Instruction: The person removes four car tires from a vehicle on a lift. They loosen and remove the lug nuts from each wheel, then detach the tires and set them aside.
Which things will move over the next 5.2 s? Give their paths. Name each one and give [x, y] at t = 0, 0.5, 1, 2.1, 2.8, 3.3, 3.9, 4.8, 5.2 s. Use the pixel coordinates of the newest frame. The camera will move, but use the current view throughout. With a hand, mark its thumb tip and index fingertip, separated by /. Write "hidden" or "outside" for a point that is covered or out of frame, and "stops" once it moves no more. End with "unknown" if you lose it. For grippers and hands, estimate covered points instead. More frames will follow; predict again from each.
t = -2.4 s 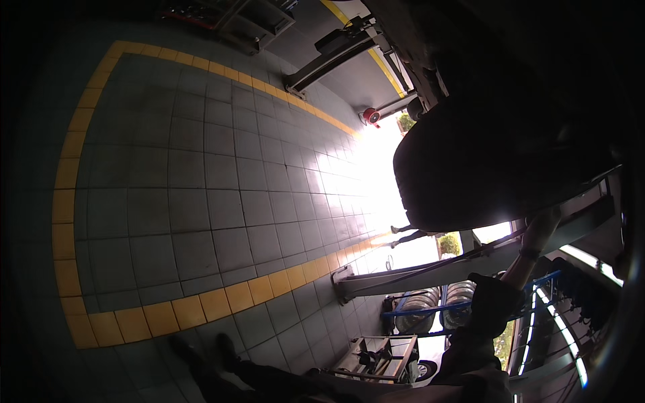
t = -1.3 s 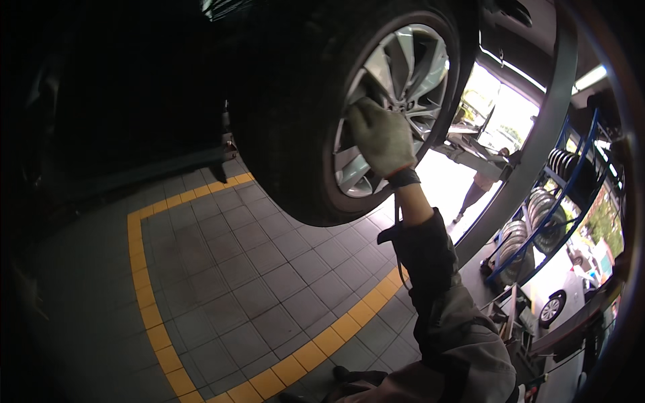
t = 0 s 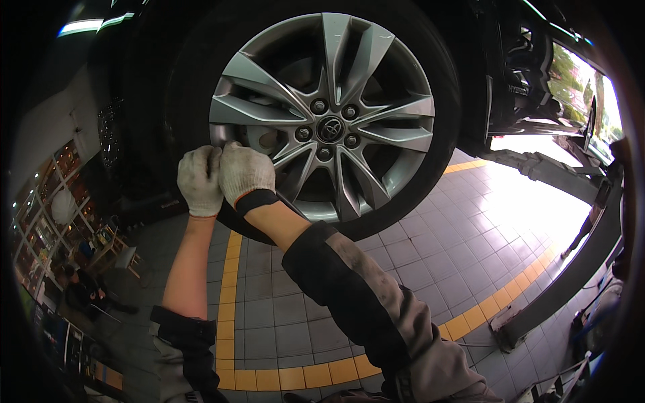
left hand: [219, 150]/[211, 148] [223, 162]/[214, 153] stops

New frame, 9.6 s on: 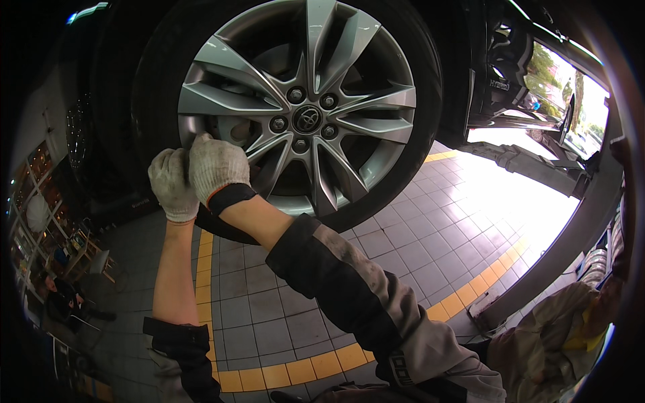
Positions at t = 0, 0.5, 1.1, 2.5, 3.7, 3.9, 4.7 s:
left hand: [198, 159]/[182, 148] [198, 158]/[185, 150] [196, 157]/[186, 149] [198, 157]/[184, 150] [196, 151]/[188, 148] [197, 152]/[188, 148] [216, 131]/[202, 141]
right hand: [199, 163]/[208, 152] [202, 165]/[210, 153] [202, 161]/[210, 150] [202, 164]/[209, 150] [206, 155]/[215, 148] [205, 156]/[215, 147] [333, 180]/[337, 179]

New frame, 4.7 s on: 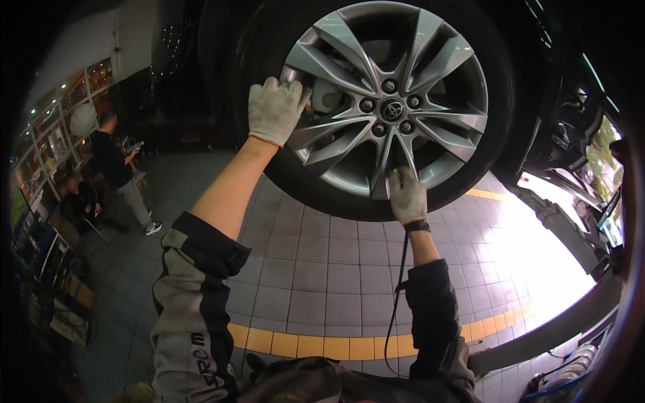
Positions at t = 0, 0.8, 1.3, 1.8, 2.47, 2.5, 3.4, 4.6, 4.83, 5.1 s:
air hose with brass nozzle: [395, 175] [393, 183] [393, 184] [390, 183] [389, 183] [389, 183] [392, 183] [395, 184] [414, 188] [514, 161]
left hand: [309, 92]/[293, 95] [308, 94]/[289, 99] [296, 96]/[285, 99] [293, 99]/[291, 97] [291, 97]/[287, 93] [288, 97]/[284, 92] [303, 99]/[288, 95] [300, 93]/[297, 92] [287, 102]/[274, 94] [243, 106]/[231, 114]
right hand: [394, 171]/[397, 172] [391, 181]/[393, 180] [390, 181]/[392, 180] [386, 182]/[391, 182] [386, 183]/[390, 181] [385, 183]/[389, 181] [387, 182]/[391, 182] [391, 181]/[394, 181] [415, 179]/[416, 182] [510, 149]/[505, 152]

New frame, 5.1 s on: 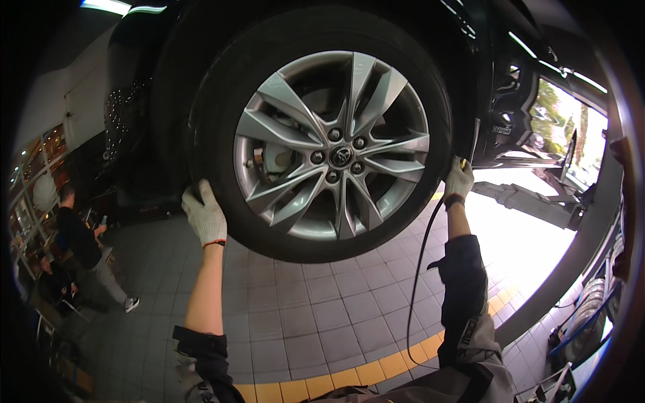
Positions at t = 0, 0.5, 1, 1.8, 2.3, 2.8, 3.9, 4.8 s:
air hose with brass nozzle: [463, 164] [452, 161] [453, 149] outside outside [396, 29] [427, 222] [279, 296]
left hand: [202, 179]/[191, 186] [187, 175]/[194, 189] [184, 174]/[192, 185] [237, 204]/[246, 195] [246, 203]/[251, 196] [249, 222]/[252, 216] [251, 249]/[240, 250] [235, 395]/[244, 397]
right hand: [456, 155]/[452, 159] [455, 139]/[449, 138] [450, 142]/[444, 141] outside outside [378, 19]/[388, 21] [423, 214]/[417, 218] [275, 297]/[278, 303]

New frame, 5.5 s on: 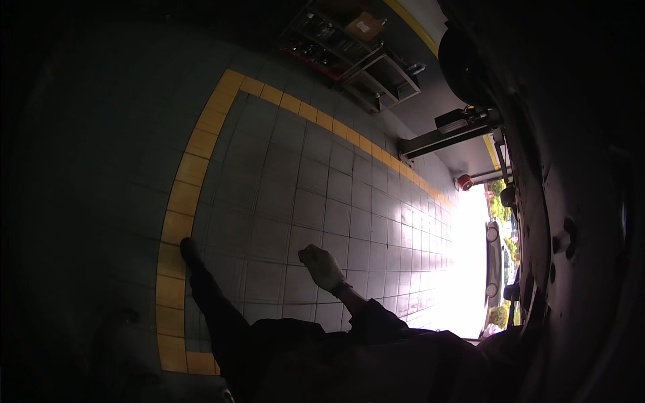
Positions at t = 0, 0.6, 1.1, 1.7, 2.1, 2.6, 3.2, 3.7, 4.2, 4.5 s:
air hose with brass nozzle: [306, 254] [323, 49] [348, 4] [389, 42] [404, 57] [412, 63] [415, 85] [421, 73] [412, 71] [409, 68]
left hand: [177, 346]/[188, 351] [140, 153]/[142, 166] [211, 47]/[204, 57] [351, 22]/[347, 28] [419, 46]/[416, 50] [473, 79]/[474, 81] [474, 82]/[473, 83] [471, 82]/[472, 83] [474, 82]/[474, 83] [477, 83]/[477, 84]
right hand: [303, 259]/[302, 258] [322, 46]/[317, 49] outside/[343, 5] [391, 41]/[385, 41] [405, 57]/[400, 55] [414, 65]/[410, 63] [418, 87]/[414, 86] [423, 76]/[420, 75] [415, 73]/[411, 73] [412, 69]/[408, 69]

